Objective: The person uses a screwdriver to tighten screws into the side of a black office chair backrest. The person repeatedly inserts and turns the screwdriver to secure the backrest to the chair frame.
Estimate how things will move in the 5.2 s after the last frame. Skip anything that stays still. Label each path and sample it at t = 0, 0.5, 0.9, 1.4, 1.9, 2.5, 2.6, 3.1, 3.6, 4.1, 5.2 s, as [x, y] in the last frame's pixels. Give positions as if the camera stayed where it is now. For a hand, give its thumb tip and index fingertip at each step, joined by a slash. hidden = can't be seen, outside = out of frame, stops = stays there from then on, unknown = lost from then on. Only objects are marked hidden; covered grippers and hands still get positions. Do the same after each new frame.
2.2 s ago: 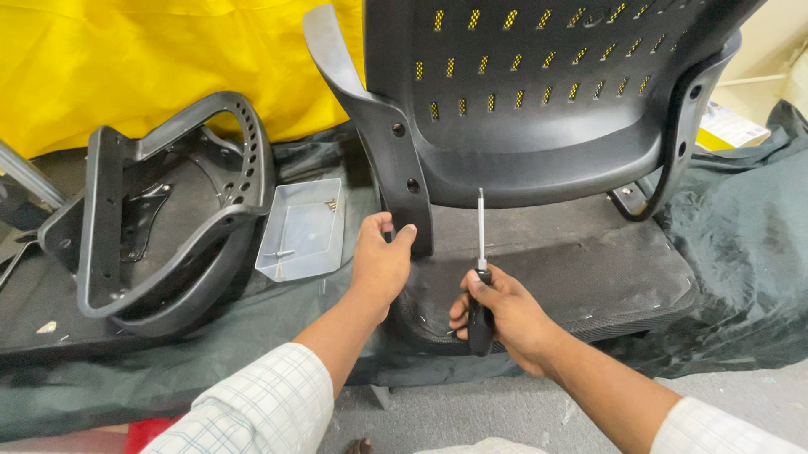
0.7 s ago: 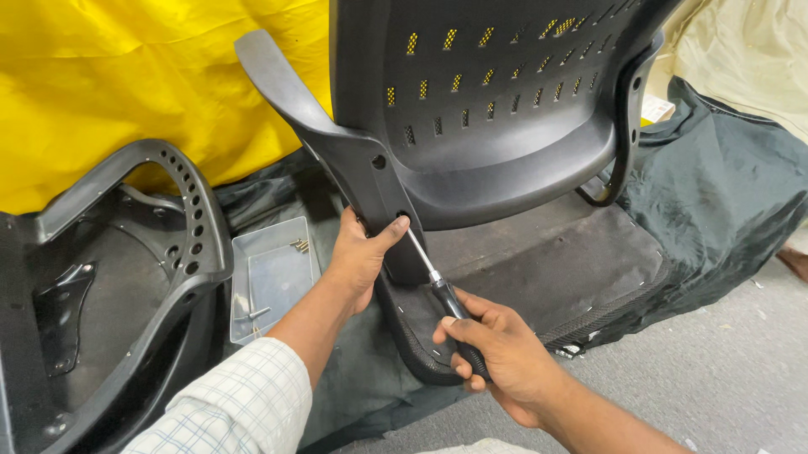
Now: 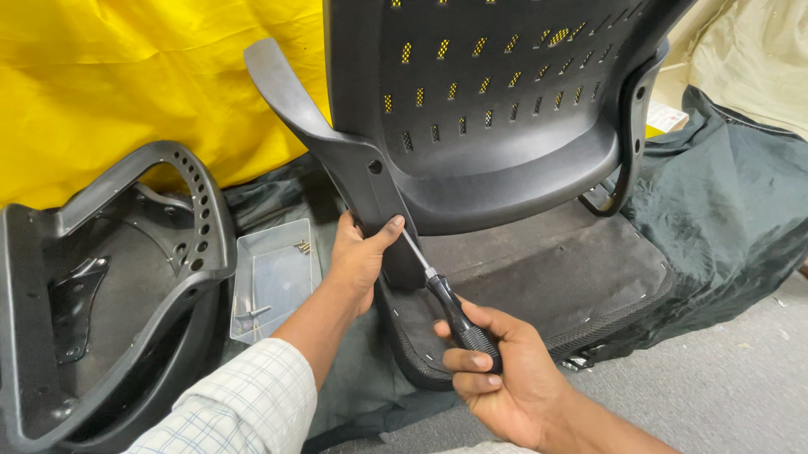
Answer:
left hand: [400, 219]/[376, 203] [399, 230]/[380, 202] [397, 233]/[373, 207] [420, 245]/[426, 269] [424, 250]/[427, 258] [463, 273]/[459, 284] [460, 272]/[458, 274] [453, 278]/[453, 267] [444, 275]/[442, 263] [458, 282]/[452, 279] [452, 276]/[454, 267]
right hand: [461, 295]/[441, 324] [471, 300]/[450, 306] [463, 302]/[445, 301] [446, 326]/[456, 270] [491, 304]/[458, 330] [464, 332]/[483, 300] [453, 334]/[464, 297] [455, 340]/[477, 345] [489, 303]/[457, 339] [462, 347]/[483, 323] [485, 307]/[475, 334]

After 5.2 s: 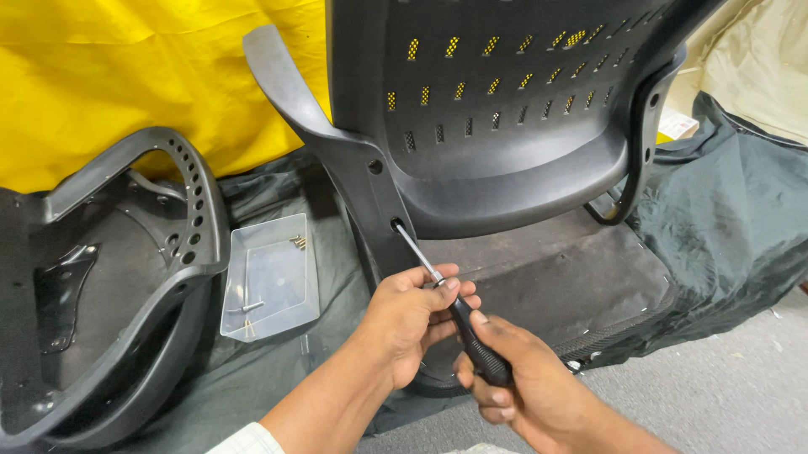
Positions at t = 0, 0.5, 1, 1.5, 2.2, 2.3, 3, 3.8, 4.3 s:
left hand: [452, 282]/[455, 271] [452, 288]/[457, 281] [452, 286]/[458, 280] [447, 279]/[444, 271] [376, 191]/[377, 189] [374, 190]/[375, 187] [373, 189]/[376, 188] [378, 192]/[380, 202] [430, 248]/[426, 267]
right hand: [484, 315]/[473, 343] [454, 330]/[470, 319] [490, 314]/[461, 346] [451, 321]/[453, 330] [446, 330]/[457, 321] [445, 315]/[451, 310] [470, 320]/[468, 308] [454, 321]/[439, 315] [446, 330]/[439, 303]

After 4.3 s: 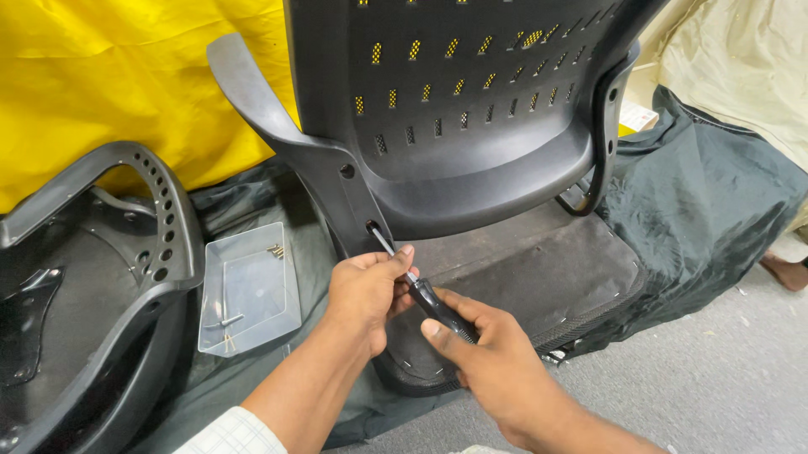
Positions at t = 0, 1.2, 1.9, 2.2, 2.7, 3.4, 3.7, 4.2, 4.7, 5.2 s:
black-handled screwdriver: [423, 291] [428, 292] [429, 303] [424, 290] [426, 292] [428, 303] [419, 296] [434, 306] [432, 298] [432, 299]
left hand: [409, 248]/[407, 267] [416, 263]/[423, 268] [417, 269]/[429, 265] [424, 268]/[424, 282] [423, 279]/[431, 286] [423, 287]/[420, 272] [431, 286]/[422, 279] [426, 286]/[433, 273] stops
right hand: [428, 328]/[421, 302] [437, 338]/[447, 309] [441, 333]/[434, 350] [433, 339]/[448, 336] [439, 337]/[452, 331] [445, 322]/[437, 342] [410, 341]/[438, 325] [462, 316]/[446, 339] [481, 304]/[459, 343] [441, 348]/[463, 331]

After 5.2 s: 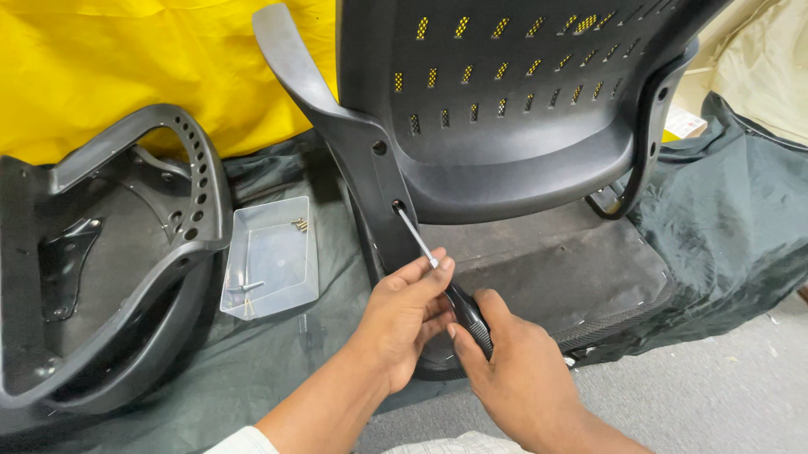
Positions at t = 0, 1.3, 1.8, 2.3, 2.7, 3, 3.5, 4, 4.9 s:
left hand: [447, 268]/[448, 258] [433, 269]/[443, 251] [447, 262]/[444, 252] [454, 270]/[459, 271] [458, 269]/[462, 270] [453, 270]/[464, 263] [456, 267]/[453, 261] [460, 270]/[445, 266] [442, 257]/[434, 245]
right hand: [453, 332]/[477, 319] [472, 303]/[455, 324] [493, 305]/[456, 329] [462, 319]/[468, 323] [502, 297]/[471, 316] [501, 305]/[467, 309] [499, 309]/[471, 324] [451, 348]/[469, 328] [444, 325]/[459, 301]

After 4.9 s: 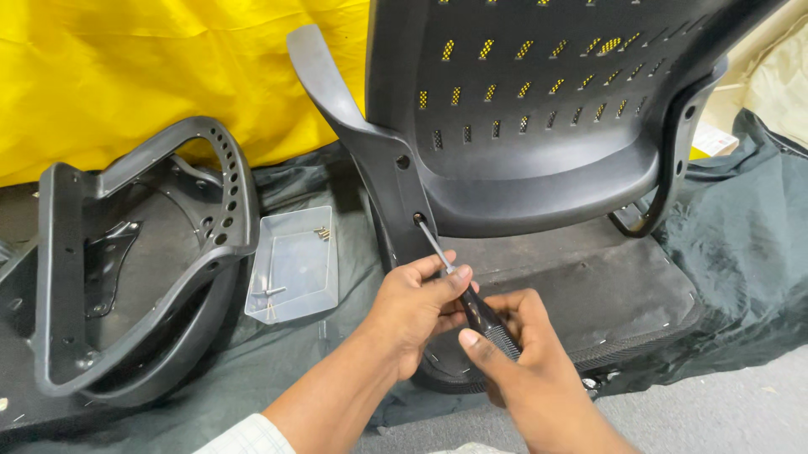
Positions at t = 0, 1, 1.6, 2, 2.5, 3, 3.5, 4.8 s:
left hand: [466, 269]/[458, 256] [453, 260]/[451, 264] [486, 283]/[484, 287] [486, 280]/[487, 286] [480, 275]/[476, 270] [403, 184]/[400, 193] [404, 183]/[410, 187] [423, 212]/[407, 190]
right hand: [466, 336]/[481, 313] [523, 322]/[476, 339] [474, 341]/[483, 315] [501, 312]/[473, 337] [490, 305]/[477, 330] [504, 311]/[471, 325] [495, 313]/[469, 327] [518, 309]/[480, 296]

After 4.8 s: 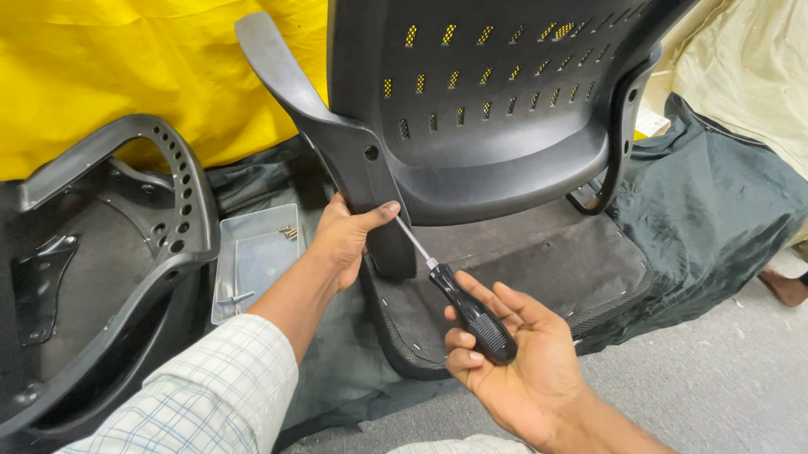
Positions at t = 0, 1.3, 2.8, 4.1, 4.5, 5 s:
black-handled screwdriver: [446, 280] [441, 289] [459, 291] [452, 286] [461, 281] [470, 285]
left hand: [397, 207]/[378, 187] [416, 231]/[419, 240] [468, 286]/[464, 269] [452, 290]/[463, 280] [475, 283]/[470, 288] [470, 278]/[473, 272]
right hand: [500, 296]/[462, 286] [491, 319]/[441, 340] [473, 334]/[484, 311] [493, 316]/[476, 331] [480, 343]/[497, 313] [494, 309]/[499, 299]

